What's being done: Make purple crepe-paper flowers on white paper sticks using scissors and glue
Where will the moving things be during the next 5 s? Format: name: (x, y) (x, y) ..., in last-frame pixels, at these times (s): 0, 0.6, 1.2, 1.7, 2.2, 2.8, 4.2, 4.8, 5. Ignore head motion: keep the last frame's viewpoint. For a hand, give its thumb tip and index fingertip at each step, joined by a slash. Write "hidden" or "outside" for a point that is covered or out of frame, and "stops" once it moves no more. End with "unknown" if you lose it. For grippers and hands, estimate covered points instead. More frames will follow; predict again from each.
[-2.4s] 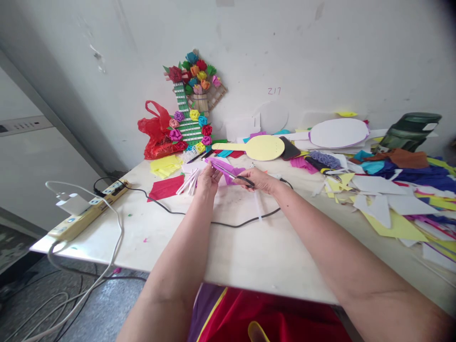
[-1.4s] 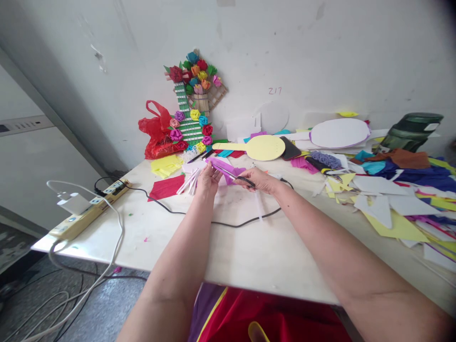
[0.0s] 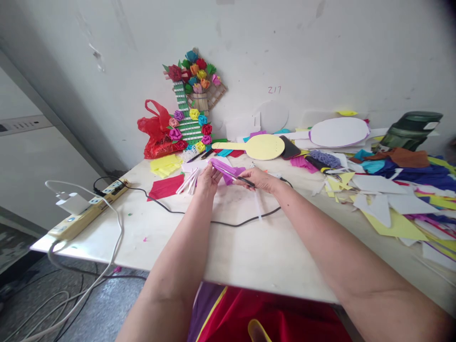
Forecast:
left hand: (211, 162)/(212, 163) (220, 169)/(220, 168) (222, 169)/(222, 169) stops

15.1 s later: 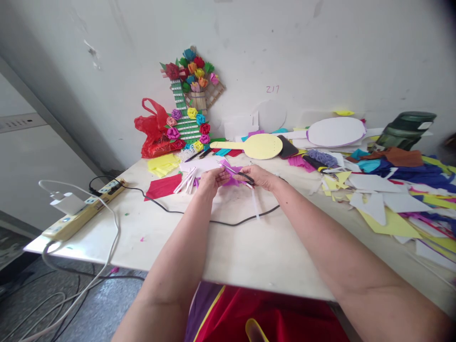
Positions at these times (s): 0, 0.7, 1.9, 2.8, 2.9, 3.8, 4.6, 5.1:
folded purple crepe paper: (227, 167) (226, 167) (225, 168) (226, 171) (226, 171) (227, 171) (226, 171) (215, 169)
left hand: (224, 169)/(225, 170) (223, 169)/(225, 170) (218, 167)/(219, 167) (222, 168)/(222, 168) (223, 168)/(223, 168) (224, 168)/(223, 170) (221, 168)/(221, 168) (213, 163)/(215, 164)
right hand: (234, 179)/(241, 181) (234, 180)/(241, 181) (235, 175)/(241, 179) (234, 177)/(243, 180) (233, 178)/(241, 181) (233, 180)/(236, 176) (231, 180)/(236, 177) (232, 177)/(236, 172)

